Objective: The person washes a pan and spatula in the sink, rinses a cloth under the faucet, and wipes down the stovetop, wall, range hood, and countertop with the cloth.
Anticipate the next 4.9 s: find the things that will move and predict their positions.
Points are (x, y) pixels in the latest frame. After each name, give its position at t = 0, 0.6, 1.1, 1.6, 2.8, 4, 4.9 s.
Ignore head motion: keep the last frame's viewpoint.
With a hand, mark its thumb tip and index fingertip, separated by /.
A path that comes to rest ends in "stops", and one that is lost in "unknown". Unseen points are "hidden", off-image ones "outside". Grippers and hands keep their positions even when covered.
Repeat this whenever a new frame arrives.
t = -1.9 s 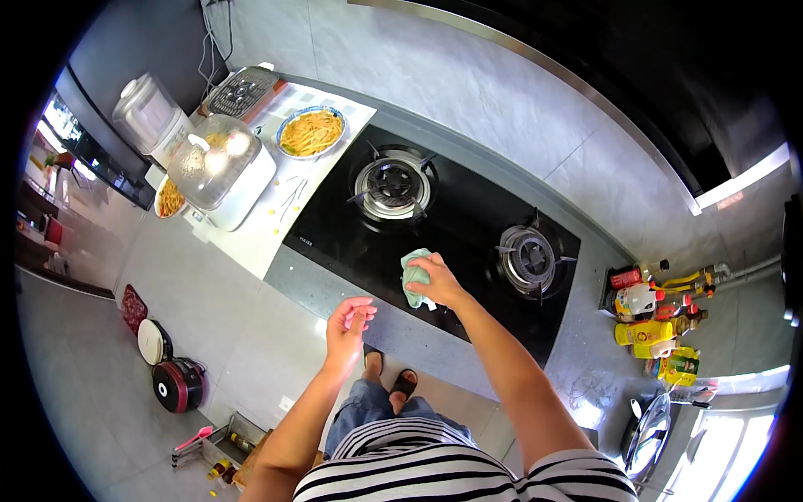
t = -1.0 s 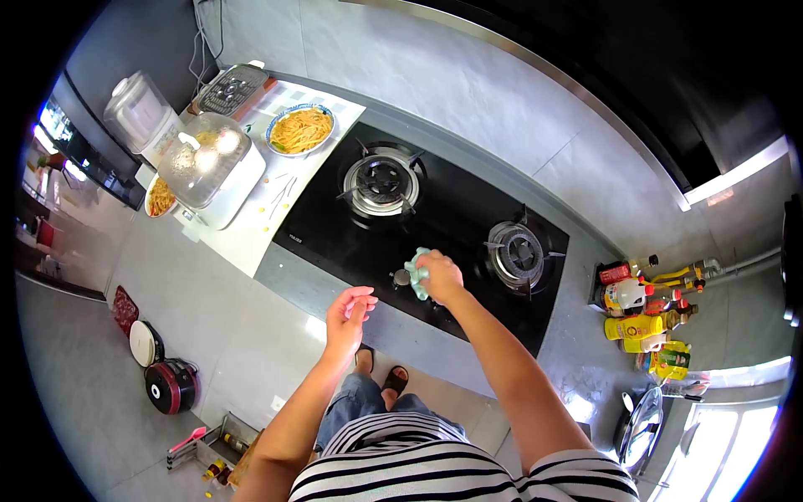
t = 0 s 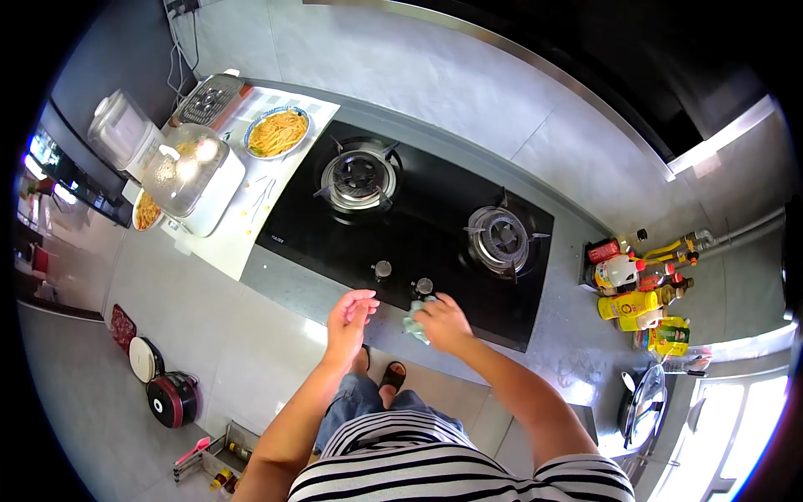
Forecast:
light green cloth: (417, 321) (432, 283) (430, 281) (426, 281) (419, 260) (369, 229) (323, 228)
left hand: (367, 302)/(373, 294) (367, 310)/(374, 303) (370, 305)/(376, 298) (371, 307)/(378, 301) (347, 307)/(354, 300) (300, 290)/(308, 286) (233, 250)/(239, 248)
right hand: (428, 326)/(418, 318) (425, 279)/(431, 268) (425, 296)/(424, 283) (425, 293)/(423, 281) (426, 268)/(417, 260) (359, 253)/(370, 224) (329, 245)/(323, 223)

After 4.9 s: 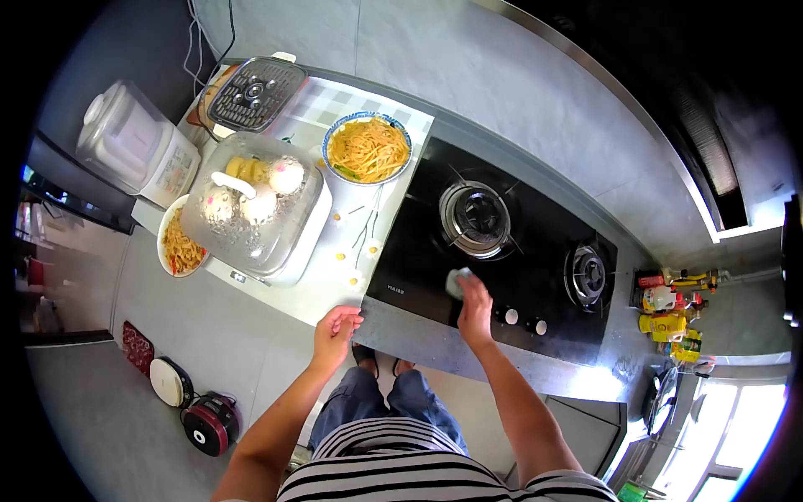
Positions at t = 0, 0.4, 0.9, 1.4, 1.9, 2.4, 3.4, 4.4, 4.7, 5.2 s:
light green cloth: (458, 281) (424, 259) (448, 247) (439, 179) (435, 166) (463, 160) (551, 204) (501, 156) (533, 173) (591, 215)
left hand: (353, 315)/(359, 311) (375, 305)/(382, 289) (437, 268)/(434, 236) (427, 182)/(431, 163) (434, 181)/(430, 148) (453, 187)/(453, 153) (522, 227)/(532, 200) (502, 181)/(503, 157) (531, 204)/(533, 182) (614, 253)/(620, 234)
right hand: (465, 299)/(460, 277) (434, 279)/(427, 256) (472, 279)/(462, 263) (484, 197)/(480, 182) (435, 167)/(429, 153) (462, 164)/(457, 152) (553, 211)/(555, 197) (510, 165)/(497, 156) (543, 182)/(529, 174) (598, 223)/(589, 215)

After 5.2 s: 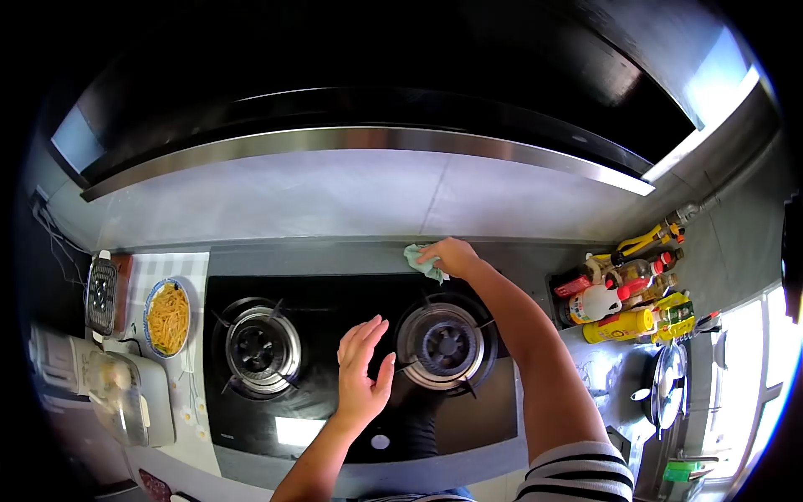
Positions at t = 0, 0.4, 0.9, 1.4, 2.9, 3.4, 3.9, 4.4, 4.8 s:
light green cloth: (423, 260) (501, 260) (470, 251) (347, 253) (314, 323) (376, 244) (270, 247) (324, 243) (356, 238)
left hand: (392, 356)/(388, 325) (461, 356)/(462, 327) (426, 361)/(419, 332) (344, 368)/(329, 340) (297, 311)/(312, 312) (262, 345)/(244, 314) (237, 339)/(221, 309) (245, 351)/(227, 322) (245, 352)/(226, 323)
right hand: (440, 264)/(420, 261) (512, 270)/(501, 258) (475, 252)/(470, 240) (352, 251)/(342, 242) (306, 336)/(311, 282) (374, 245)/(382, 236) (277, 251)/(274, 247) (329, 252)/(324, 245) (360, 254)/(351, 239)

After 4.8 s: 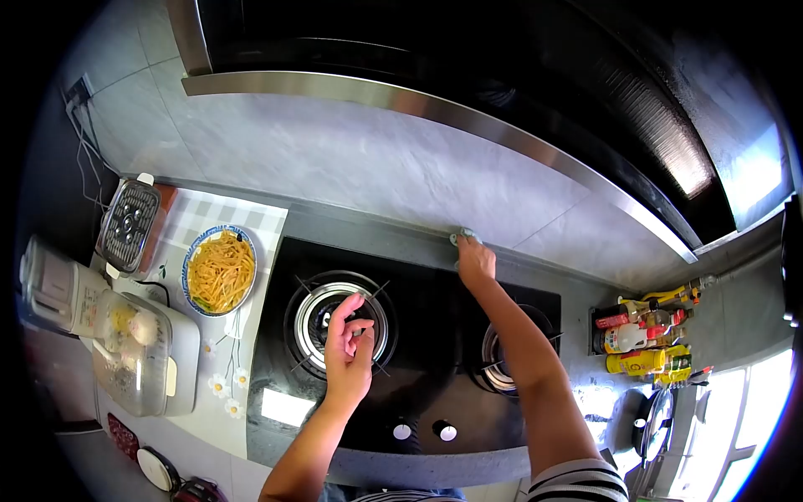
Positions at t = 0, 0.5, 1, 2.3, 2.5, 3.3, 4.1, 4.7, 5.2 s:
light green cloth: (463, 238) (467, 239) (373, 221) (304, 165) (317, 188) (381, 198) (541, 178) (553, 195) (528, 200)
left hand: (373, 333)/(358, 297) (388, 336)/(373, 301) (311, 337)/(290, 304) (280, 325)/(257, 294) (279, 339)/(256, 306) (368, 353)/(347, 319) (469, 371)/(459, 341) (547, 369)/(541, 342) (563, 374)/(559, 348)
right hand: (464, 254)/(458, 238) (472, 253)/(466, 242) (379, 226)/(377, 220) (325, 192)/(306, 174) (341, 207)/(323, 189) (407, 215)/(383, 195) (540, 211)/(543, 184) (559, 228)/(556, 205) (553, 230)/(543, 207)

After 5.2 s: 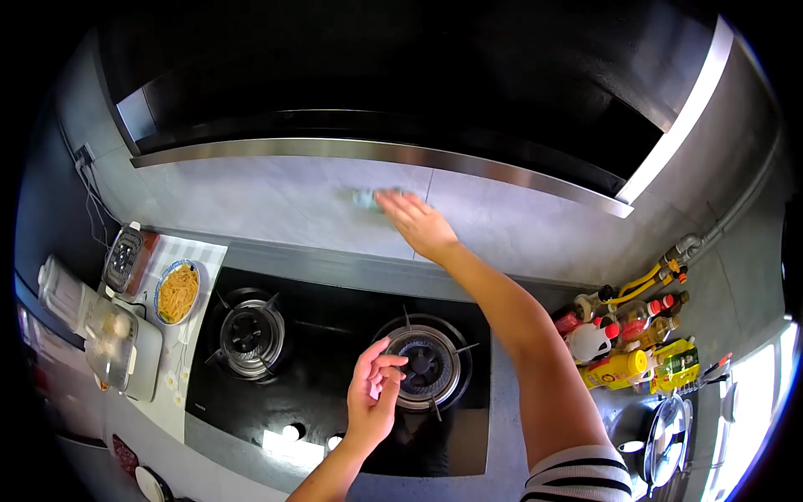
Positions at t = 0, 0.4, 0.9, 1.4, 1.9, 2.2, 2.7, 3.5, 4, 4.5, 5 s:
light green cloth: (370, 198) (422, 190) (477, 215) (525, 237) (536, 244) (513, 199) (486, 270) (497, 146) (275, 129) (135, 160) (165, 132)
left hand: (399, 375)/(386, 342) (357, 377)/(347, 350) (393, 390)/(381, 365) (449, 394)/(440, 370) (481, 392)/(475, 368) (463, 389)/(455, 364) (458, 399)/(450, 376) (476, 414)/(472, 381) (260, 376)/(252, 338) (131, 322)/(131, 300) (132, 335)/(132, 309)
right hand: (414, 223)/(390, 202) (437, 224)/(423, 198) (496, 238)/(490, 214) (532, 258)/(532, 238) (537, 265)/(545, 243) (506, 230)/(512, 205) (503, 289)/(495, 273) (511, 198)/(505, 160) (299, 173)/(284, 143) (150, 180)/(144, 163) (181, 161)/(174, 135)

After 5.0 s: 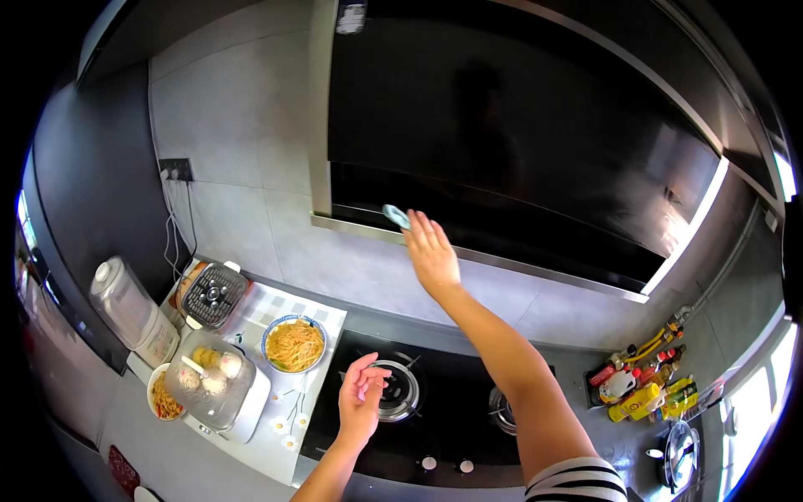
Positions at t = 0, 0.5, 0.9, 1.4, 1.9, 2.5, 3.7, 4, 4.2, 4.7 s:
light green cloth: (398, 217) (609, 270) (649, 292) (685, 246) (692, 235) (652, 367) (639, 424) (643, 431) (643, 439) (638, 428)
left hand: (383, 378)/(376, 357) (556, 388)/(555, 367) (620, 396)/(623, 374) (621, 383)/(623, 360) (623, 380)/(625, 359) (656, 381)/(645, 352) (643, 408)/(632, 406) (644, 434)/(631, 420) (632, 438)/(631, 435) (640, 426)/(637, 427)
right hand: (415, 247)/(409, 224) (608, 296)/(614, 271) (643, 317)/(651, 294) (674, 265)/(683, 249) (683, 256)/(691, 237) (659, 361)/(654, 353) (651, 422)/(650, 423) (656, 424)/(655, 427) (666, 423)/(663, 423) (648, 423)/(647, 415)

